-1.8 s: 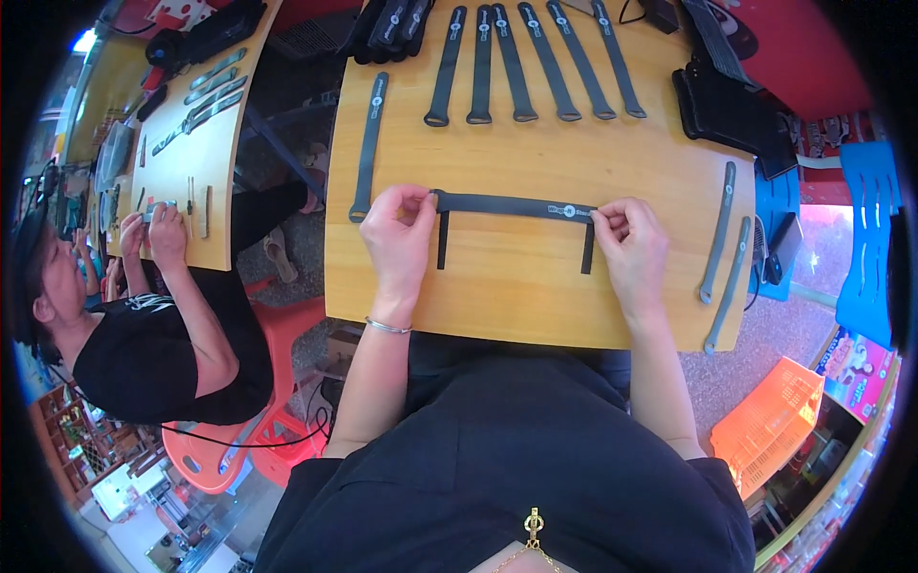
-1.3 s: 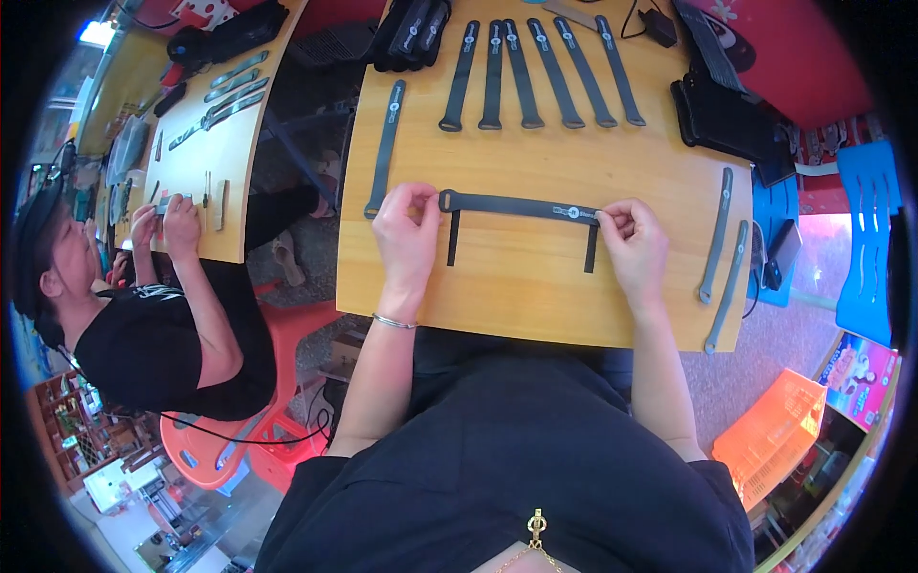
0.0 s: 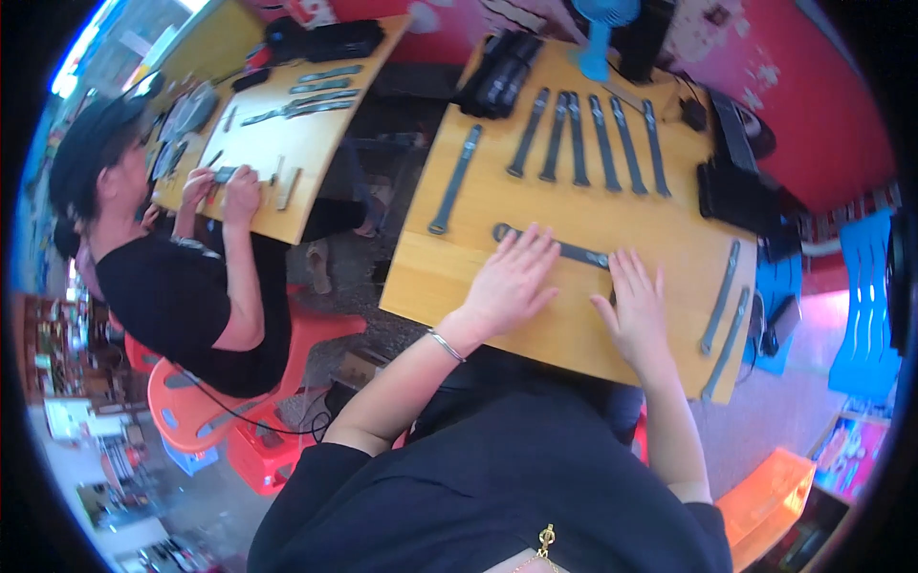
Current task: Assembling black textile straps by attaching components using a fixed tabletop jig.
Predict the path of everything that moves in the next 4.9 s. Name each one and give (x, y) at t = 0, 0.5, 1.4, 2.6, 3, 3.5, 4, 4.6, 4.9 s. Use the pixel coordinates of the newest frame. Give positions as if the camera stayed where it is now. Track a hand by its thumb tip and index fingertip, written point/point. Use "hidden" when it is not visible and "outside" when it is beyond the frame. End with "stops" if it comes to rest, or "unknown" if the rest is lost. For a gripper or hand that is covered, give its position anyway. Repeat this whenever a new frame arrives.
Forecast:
black strap with buckle and white logo: (730, 344) (730, 344) (730, 344) (728, 345) (758, 346) (601, 313) (563, 282) (558, 270) (562, 265)
left hand: (550, 285)/(556, 240) (557, 284)/(557, 237) (535, 278)/(523, 215) (630, 513)/(651, 461) (594, 379)/(614, 301) (550, 308)/(555, 301) (506, 264)/(509, 245) (503, 259)/(497, 257) (504, 250)/(501, 250)
right hand: (595, 298)/(618, 252) (552, 292)/(566, 242) (606, 315)/(623, 264) (732, 332)/(752, 317) (756, 335)/(758, 326) (641, 313)/(646, 303) (637, 303)/(636, 295) (629, 297)/(633, 292) (635, 288)/(638, 288)

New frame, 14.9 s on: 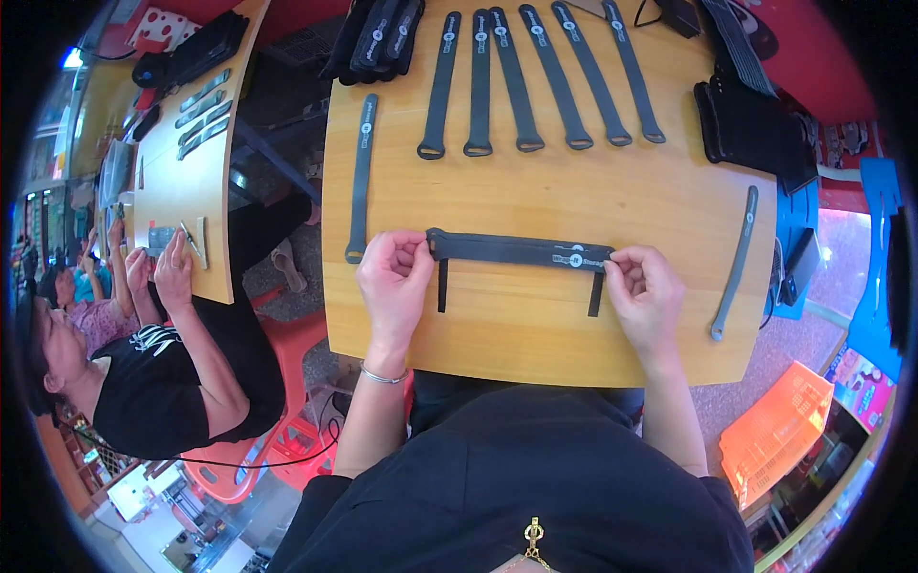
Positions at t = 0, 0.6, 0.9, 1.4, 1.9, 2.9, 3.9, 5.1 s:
left hand: (429, 243)/(424, 238) (428, 244)/(424, 237) (427, 244)/(423, 238) (426, 243)/(423, 238) (427, 243)/(422, 238) (427, 244)/(422, 239) (529, 307)/(509, 242) (551, 318)/(520, 237)
right hand: (614, 262)/(622, 255) (612, 261)/(632, 269) (612, 261)/(632, 268) (611, 260)/(631, 266) (612, 260)/(632, 265) (614, 261)/(630, 252) (614, 255)/(627, 246) (581, 314)/(617, 246)

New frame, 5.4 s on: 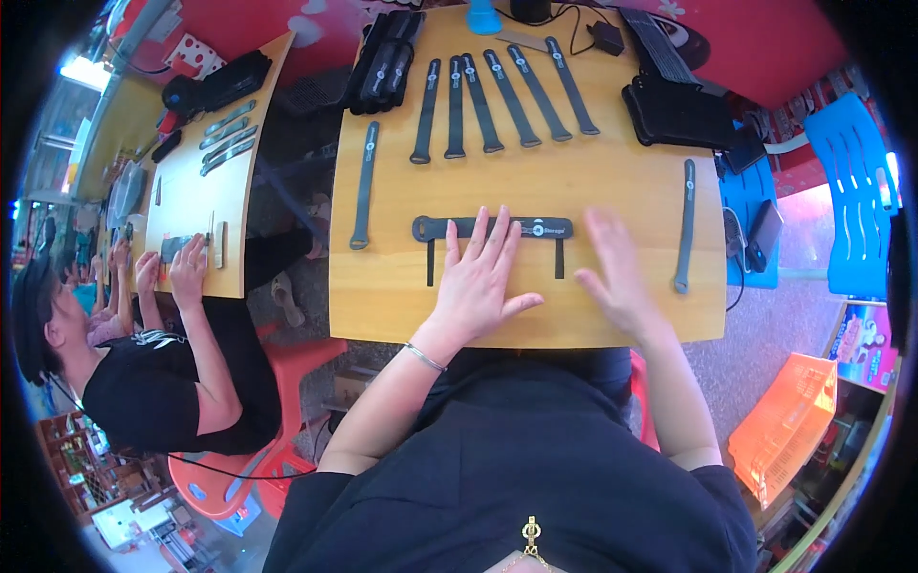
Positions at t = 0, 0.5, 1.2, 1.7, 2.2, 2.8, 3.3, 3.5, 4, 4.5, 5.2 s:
black strap with buckle and white logo: (687, 226) (692, 219) (666, 275) (560, 287) (526, 267) (513, 256) (520, 252) (521, 253) (508, 259) (497, 246) (494, 238)
left hand: (545, 293)/(517, 219) (576, 294)/(561, 226) (602, 316)/(598, 260) (500, 304)/(500, 295) (465, 274)/(461, 267) (444, 252)/(444, 246) (440, 251)/(444, 238) (445, 251)/(447, 240) (435, 254)/(435, 246) (423, 244)/(426, 233) (421, 240)/(420, 227)
right hand: (580, 267)/(598, 212) (692, 239)/(712, 217) (640, 265)/(650, 255) (620, 274)/(628, 267) (624, 268)/(626, 264) (604, 263)/(604, 258) (619, 261)/(616, 257) (624, 257)/(622, 252) (601, 257)/(604, 249) (586, 243)/(587, 236) (580, 238)/(586, 233)

